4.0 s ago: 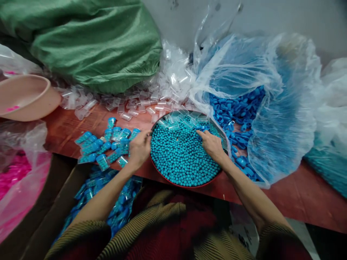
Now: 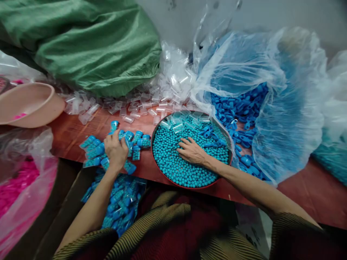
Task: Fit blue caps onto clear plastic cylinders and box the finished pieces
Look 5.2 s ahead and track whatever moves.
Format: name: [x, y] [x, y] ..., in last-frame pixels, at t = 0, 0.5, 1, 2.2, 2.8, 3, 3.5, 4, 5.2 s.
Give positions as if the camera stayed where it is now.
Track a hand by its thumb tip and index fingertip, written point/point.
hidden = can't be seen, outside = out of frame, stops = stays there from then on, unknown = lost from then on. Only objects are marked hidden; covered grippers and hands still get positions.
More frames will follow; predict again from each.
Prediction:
clear bead-filled cylinder: [120, 144] [129, 150] stops
bunch of clear plastic cylinders: hidden hidden hidden hidden [185, 139] [183, 143] [179, 145] [189, 148] [182, 152]
right hand: [179, 155]/[178, 152] [189, 158]/[185, 153] [199, 144]/[196, 143] [194, 127]/[195, 124] [188, 140]/[184, 138] [187, 146]/[182, 145] [177, 127]/[173, 127] [190, 144]/[188, 144] [174, 130]/[172, 129]

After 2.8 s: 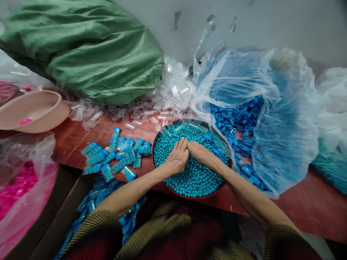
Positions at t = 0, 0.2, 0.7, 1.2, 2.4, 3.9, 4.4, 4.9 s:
bunch of clear plastic cylinders: [185, 147] [184, 151] [179, 153] [189, 157] [183, 160] [188, 159] [187, 160] [179, 158]
left hand: [185, 162]/[187, 153] [183, 163]/[185, 153] [183, 165]/[181, 154] [189, 167]/[189, 149] [183, 168]/[184, 157] [191, 170]/[189, 150] [194, 174]/[183, 144] [187, 168]/[177, 142]
right hand: [188, 148]/[184, 146] [187, 154]/[182, 153] [177, 135]/[174, 135] [191, 152]/[188, 152] [174, 138]/[173, 137] [192, 143]/[186, 137] unknown

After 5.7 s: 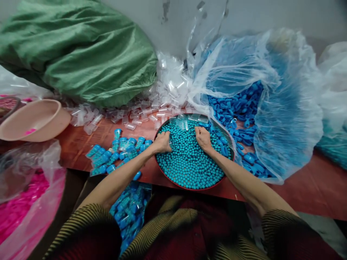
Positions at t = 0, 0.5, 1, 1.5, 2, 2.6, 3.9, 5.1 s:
bunch of clear plastic cylinders: [168, 139] [179, 139] [180, 142] hidden hidden hidden hidden hidden
clear bead-filled cylinder: hidden hidden hidden [180, 145] [182, 146] [180, 146] [186, 155] [190, 161]
blue plastic cap: hidden hidden hidden hidden [198, 147] [196, 147] [189, 151] [189, 154]
left hand: [170, 150]/[169, 135] [184, 148]/[177, 132] unknown
right hand: [196, 128]/[192, 131] [187, 125]/[181, 130] [177, 138]/[177, 131] [201, 138]/[196, 139] [201, 139]/[207, 142] [199, 149]/[199, 150] [194, 154]/[191, 153] [184, 167]/[189, 148]

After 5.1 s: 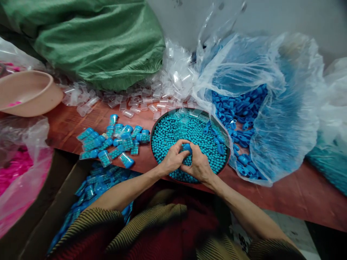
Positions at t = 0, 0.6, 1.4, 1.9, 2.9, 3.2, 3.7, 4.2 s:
clear bead-filled cylinder: [187, 155] [149, 138] [141, 138] stops
blue plastic cap: [187, 147] [155, 136] [147, 138] stops
clear bead-filled cylinder: hidden hidden [179, 136] [182, 137] [183, 142] [182, 142] [177, 145] [182, 143]
blue plastic cap: hidden hidden [188, 136] [187, 134] [186, 137] [185, 138] [180, 143] [187, 144]
left hand: [189, 152]/[191, 145] [156, 140]/[156, 133] [179, 141]/[181, 134] [183, 140]/[184, 139] [189, 143]/[188, 134] [187, 143]/[187, 135] [183, 144]/[180, 140] [186, 150]/[186, 137]
right hand: [179, 161]/[186, 142] [198, 140]/[190, 134] [189, 137]/[186, 136] [189, 135]/[184, 132] [190, 136]/[185, 136] [189, 141]/[183, 138] [194, 143]/[192, 139] [186, 151]/[185, 139]

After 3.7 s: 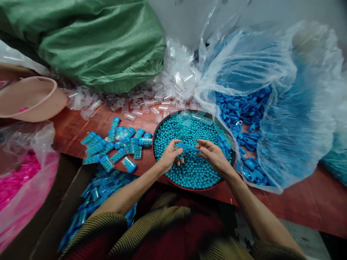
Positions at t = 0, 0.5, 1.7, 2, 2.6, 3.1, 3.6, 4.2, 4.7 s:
clear bead-filled cylinder: [179, 149] [185, 148] [184, 155] [182, 157] [118, 143] hidden hidden hidden hidden
blue plastic cap: [183, 147] [190, 148] [186, 148] [182, 149] [123, 139] hidden hidden hidden hidden
blue plastic cap: hidden hidden hidden hidden hidden [221, 137] [206, 142] [206, 148] [200, 146]
left hand: [186, 150]/[183, 144] [189, 155]/[188, 141] [188, 151]/[188, 143] [186, 148]/[186, 148] [133, 139]/[129, 133] [180, 138]/[180, 130] [185, 136]/[181, 130] [187, 139]/[184, 135] [186, 139]/[185, 137]
right hand: [197, 149]/[195, 143] [189, 156]/[188, 143] [178, 165]/[186, 138] [176, 165]/[180, 144] [202, 136]/[200, 132] [217, 140]/[218, 134] [208, 146]/[206, 140] [213, 153]/[203, 148] [199, 146]/[202, 145]

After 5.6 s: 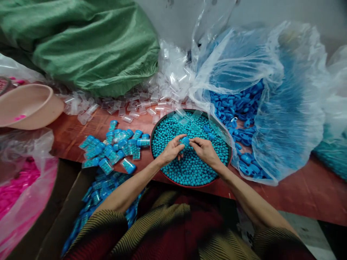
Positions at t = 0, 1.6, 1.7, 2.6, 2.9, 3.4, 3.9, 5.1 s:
clear bead-filled cylinder: [182, 145] [141, 141] [139, 141] [121, 136] stops
blue plastic cap: [185, 141] [147, 139] [145, 138] [128, 132] stops
clear bead-filled cylinder: hidden hidden hidden [180, 133] [182, 134] [182, 140] [181, 145] [182, 151]
blue plastic cap: hidden hidden hidden [195, 142] [187, 131] [185, 136] [185, 143] [182, 144]
left hand: [187, 145]/[187, 136] [153, 142]/[153, 135] unknown
right hand: [190, 143]/[187, 144] [197, 141]/[196, 134] [205, 133]/[206, 128] [196, 143]/[193, 140] [191, 133]/[187, 129] [190, 138]/[186, 136] [189, 145]/[186, 146] [176, 157]/[181, 141]

